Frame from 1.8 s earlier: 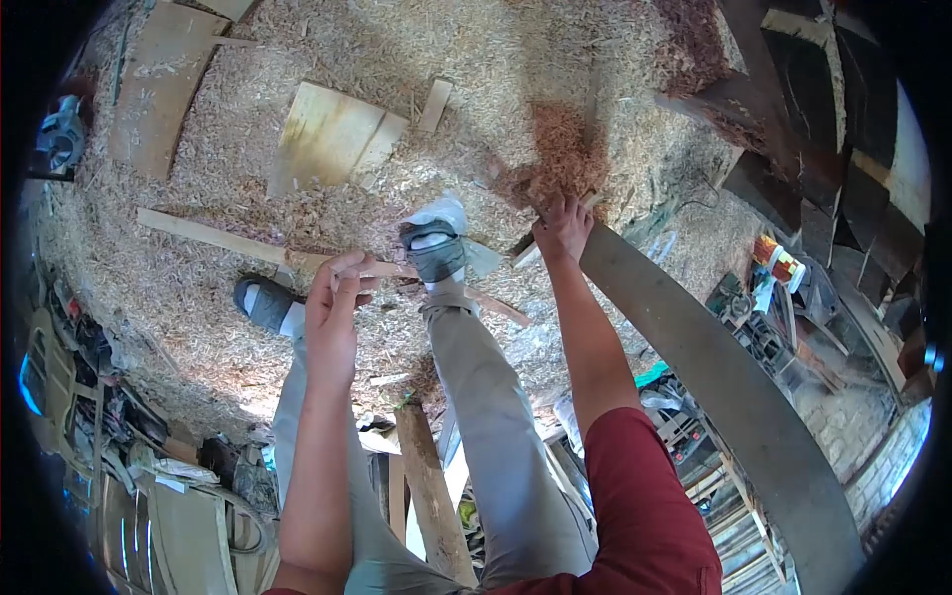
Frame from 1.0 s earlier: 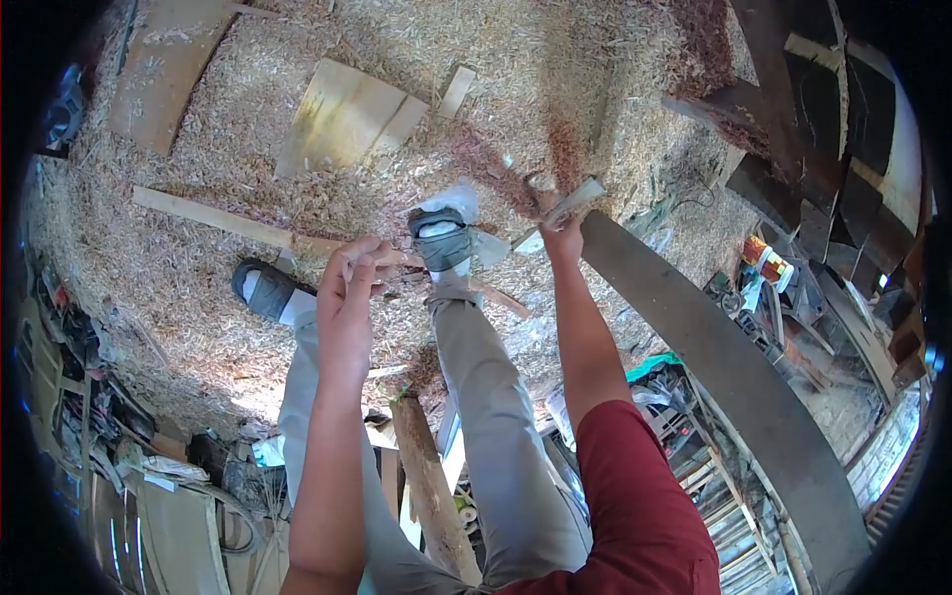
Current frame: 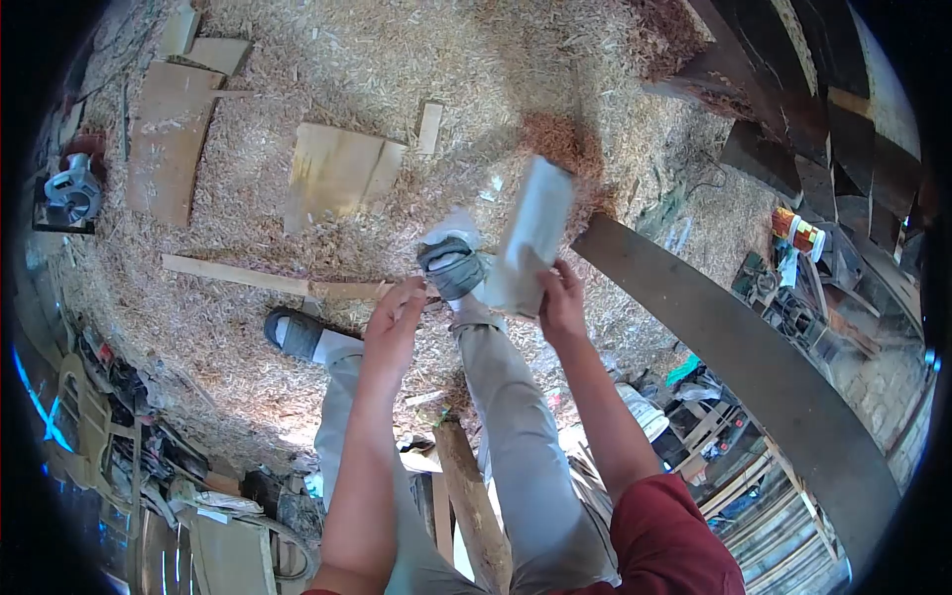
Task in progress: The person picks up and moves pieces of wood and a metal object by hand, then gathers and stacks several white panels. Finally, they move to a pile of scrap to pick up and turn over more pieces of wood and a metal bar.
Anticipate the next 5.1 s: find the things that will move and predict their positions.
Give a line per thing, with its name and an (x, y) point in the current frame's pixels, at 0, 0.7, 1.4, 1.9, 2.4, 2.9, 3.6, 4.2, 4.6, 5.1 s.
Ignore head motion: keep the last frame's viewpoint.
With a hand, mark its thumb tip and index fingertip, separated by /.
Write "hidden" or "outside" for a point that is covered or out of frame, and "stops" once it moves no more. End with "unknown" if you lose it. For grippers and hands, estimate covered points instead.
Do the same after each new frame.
white ridged panel: (531, 237) (416, 255) (405, 249) (354, 256) (343, 264) (331, 272) (308, 277) (320, 276) (326, 269) (335, 267)
white ridged panel: (529, 202) (516, 199) (544, 213) (589, 237) (412, 230) (356, 225) (333, 261) (342, 260) (348, 255) (356, 252)
left hand: (417, 292)/(423, 286) (412, 289)/(405, 311) (386, 283)/(391, 289) (356, 293)/(363, 302) (351, 305)/(360, 301) (343, 306)/(354, 303) (322, 310)/(339, 300) (336, 313)/(348, 307) (339, 305)/(350, 304) (359, 313)/(360, 307)
right hand: (543, 274)/(543, 260) (547, 208)/(551, 214) (558, 215)/(557, 214) (605, 274)/(601, 267) (463, 278)/(465, 257) (392, 284)/(392, 242) (353, 333)/(328, 302) (364, 329)/(355, 296) (364, 310)/(372, 259) (343, 298)/(384, 230)

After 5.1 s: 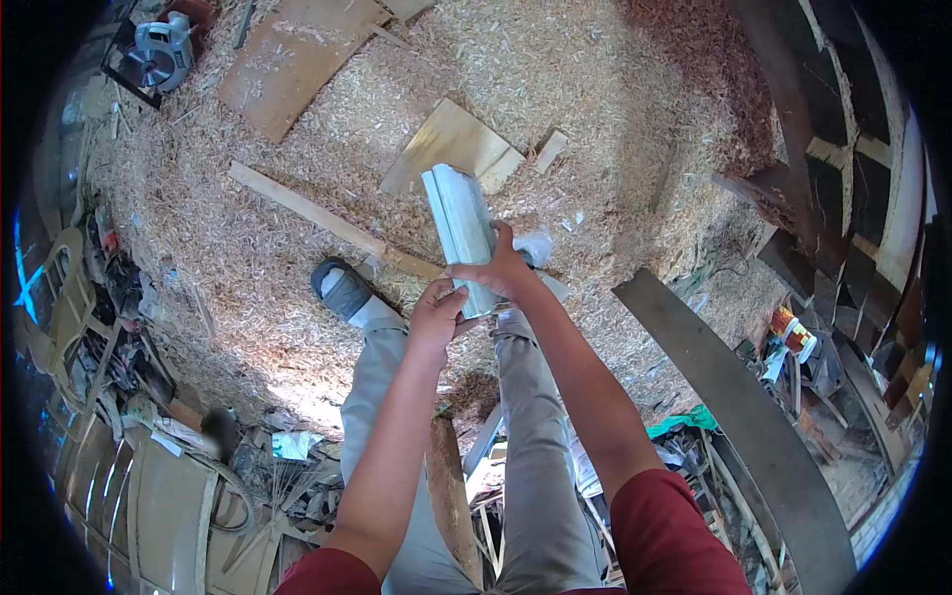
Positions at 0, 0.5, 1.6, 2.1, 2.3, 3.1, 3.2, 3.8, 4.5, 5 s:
white ridged panel: (449, 241) (455, 309) (499, 291) (504, 280) (499, 276) (496, 271) (494, 270) (471, 297) (330, 414) (367, 457)
white ridged panel: (466, 235) (475, 301) (504, 282) (508, 271) (503, 267) (499, 262) (497, 261) (475, 284) (332, 397) (369, 439)
long brown wooden plank: hidden hidden hidden (673, 177) (670, 180) (665, 165) (662, 161) (691, 193) (829, 238) (852, 299)
left hand: (465, 290)/(462, 285) (445, 273)/(450, 260) (503, 267)/(465, 240) (505, 253)/(461, 229) (500, 247)/(460, 229) (499, 245)/(452, 225) (497, 245)/(451, 225) (467, 278)/(420, 249) (306, 401)/(258, 360) (344, 450)/(285, 401)
right hand: (452, 271)/(497, 225) (488, 375)/(501, 287) (575, 260)/(586, 239) (651, 201)/(675, 198) (653, 207)/(679, 206) (639, 214)/(662, 211) (641, 219)/(658, 214) (693, 273)/(665, 259) (833, 343)/(848, 338) (832, 392)/(883, 376)

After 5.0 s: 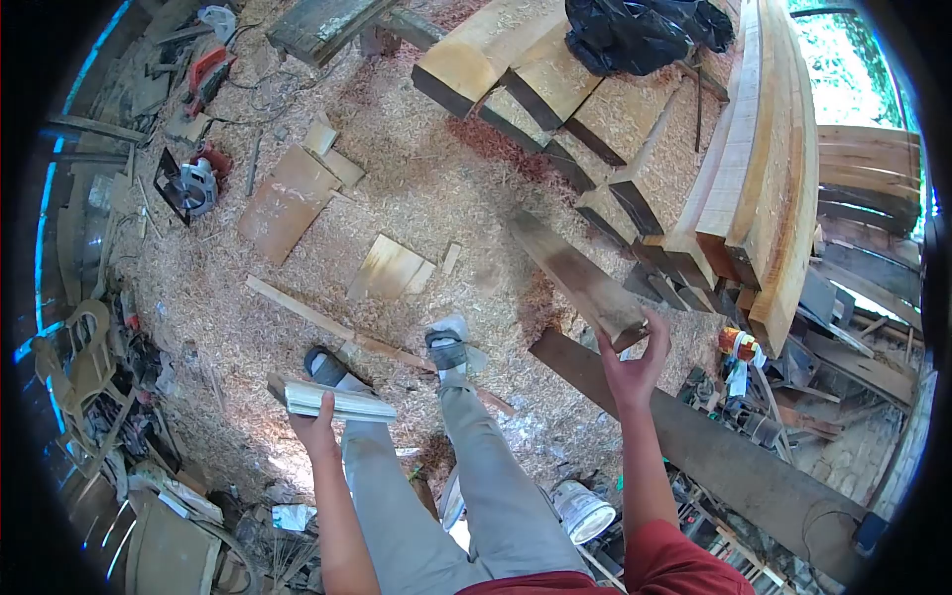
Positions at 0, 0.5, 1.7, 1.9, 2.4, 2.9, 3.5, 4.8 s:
white ridged panel: (339, 408) (339, 433) (208, 553) (202, 548) (312, 556) outside outside (725, 515)
white ridged panel: (341, 397) (340, 421) (212, 545) (210, 541) (335, 552) outside outside (722, 517)
long brown wooden plank: (577, 277) (601, 277) (679, 549) outside outside outside outside outside
left hand: (329, 395)/(301, 382) (328, 423)/(292, 402) (230, 567)/(148, 499) (226, 562)/(126, 483) (338, 570)/(271, 499) outside outside (728, 519)/(741, 505)
right hand: (606, 336)/(645, 309) (615, 314)/(662, 299) (700, 561)/(731, 549) outside outside outside outside outside

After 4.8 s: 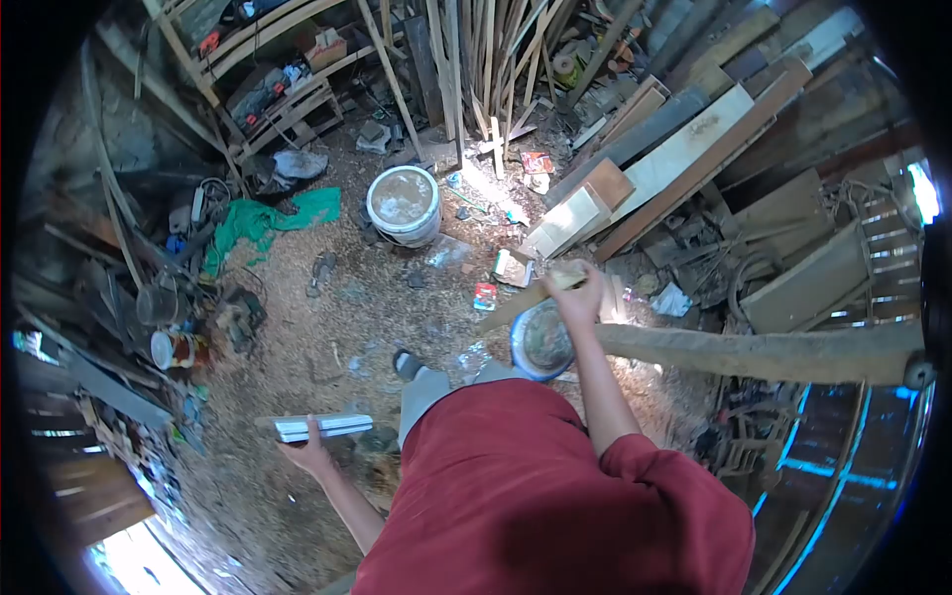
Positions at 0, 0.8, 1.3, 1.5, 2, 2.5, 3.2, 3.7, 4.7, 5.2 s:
white ridged panel: (323, 431) (284, 287) (303, 249) (305, 215) (307, 131) (362, 111) (371, 80) (378, 69) (387, 97) (493, 47)
white ridged panel: (323, 421) (286, 278) (306, 241) (307, 206) (308, 125) (363, 108) (373, 78) (381, 66) (392, 96) (497, 46)
long brown wooden plank: (524, 299) (589, 293) (568, 217) (565, 178) (552, 119) (497, 83) (506, 83) (566, 125) (623, 233) (646, 220)
left hand: (310, 419)/(280, 420) (279, 271)/(244, 259) (297, 228)/(259, 234) (304, 196)/(267, 196) (317, 124)/(286, 121) (358, 100)/(327, 111) (365, 66)/(343, 71) (380, 59)/(357, 53) (394, 86)/(374, 74) (497, 44)/(486, 29)
right hand: (546, 281)/(576, 265) (619, 255)/(655, 265) (587, 182)/(614, 183) (583, 148)/(610, 150) (560, 69)/(584, 70) (499, 47)/(510, 37) (517, 46)/(532, 43) (577, 88)/(599, 91) (657, 194)/(678, 211) (669, 191)/(687, 204)

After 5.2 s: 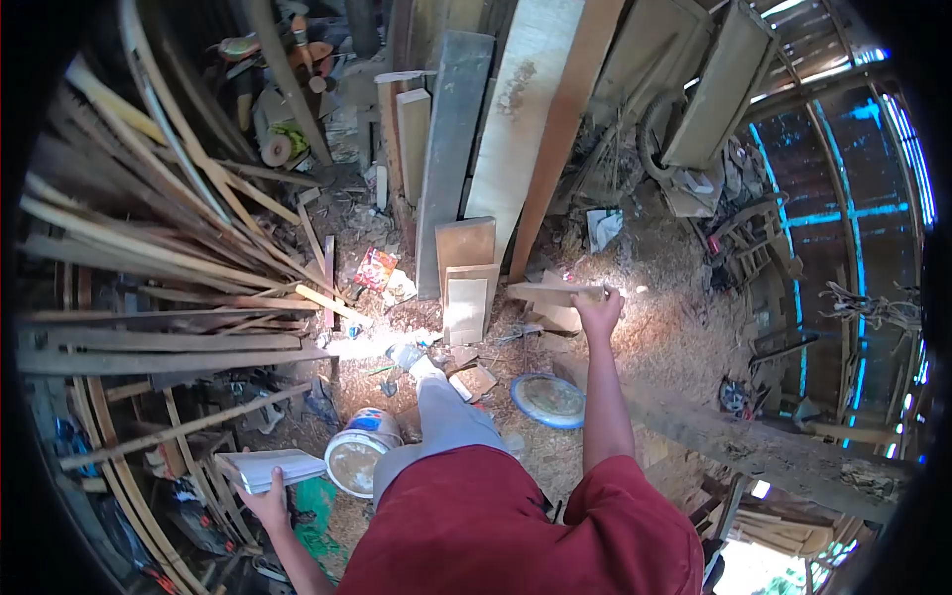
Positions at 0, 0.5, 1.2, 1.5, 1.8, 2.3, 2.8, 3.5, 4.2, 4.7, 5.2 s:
white ridged panel: (277, 476) (290, 432) (315, 431) (324, 427) (328, 434) (345, 482) outside outside outside outside outside
white ridged panel: (272, 464) (289, 420) (314, 421) (323, 418) (327, 425) (342, 473) outside outside outside outside outside
long brown wooden plank: (556, 293) (543, 268) (528, 242) (525, 238) (526, 235) (526, 235) hidden hidden hidden hidden hidden
left hand: (274, 473)/(236, 459) (296, 430)/(254, 407) (322, 434)/(283, 412) (330, 432)/(289, 412) (338, 437)/(298, 418) (355, 485)/(315, 472) outside outside outside outside outside
right hand: (575, 298)/(606, 290) (551, 260)/(576, 249) (537, 209)/(548, 203) (535, 202)/(545, 194) (531, 227)/(542, 213) (515, 374)/(520, 366) (392, 585)/(375, 577) outside outside outside outside

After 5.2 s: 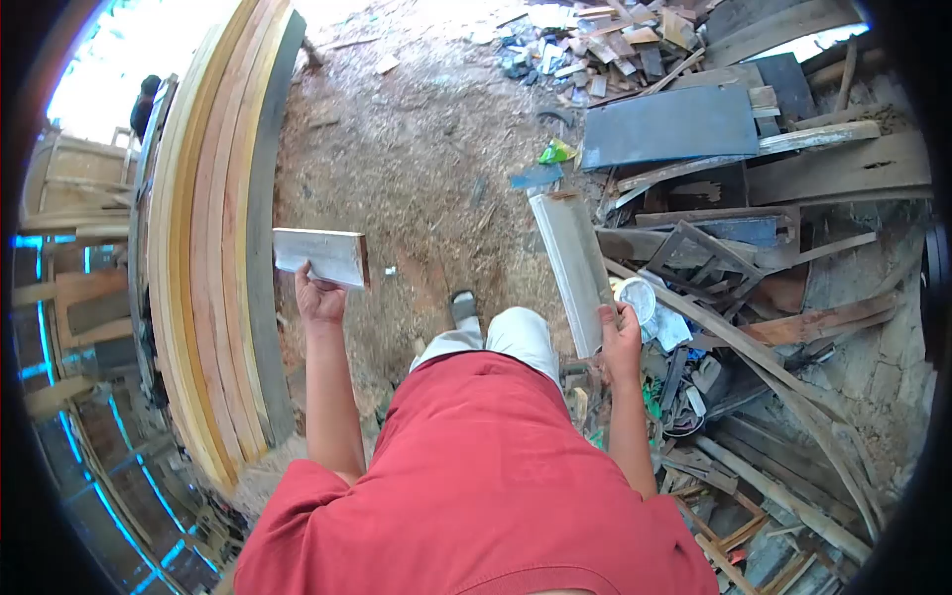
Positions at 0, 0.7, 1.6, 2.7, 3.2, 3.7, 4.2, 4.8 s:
white ridged panel: (321, 256) (445, 26) outside outside outside outside stops
white ridged panel: (573, 271) (618, 56) outside outside outside outside stops
left hand: (304, 262)/(313, 251) (437, 26)/(438, 27) outside outside outside outside outside outside
right hand: (602, 309)/(603, 310) (649, 75)/(644, 85) outside outside outside outside/(566, 2) (514, 12)/(519, 15) (523, 5)/(528, 5)

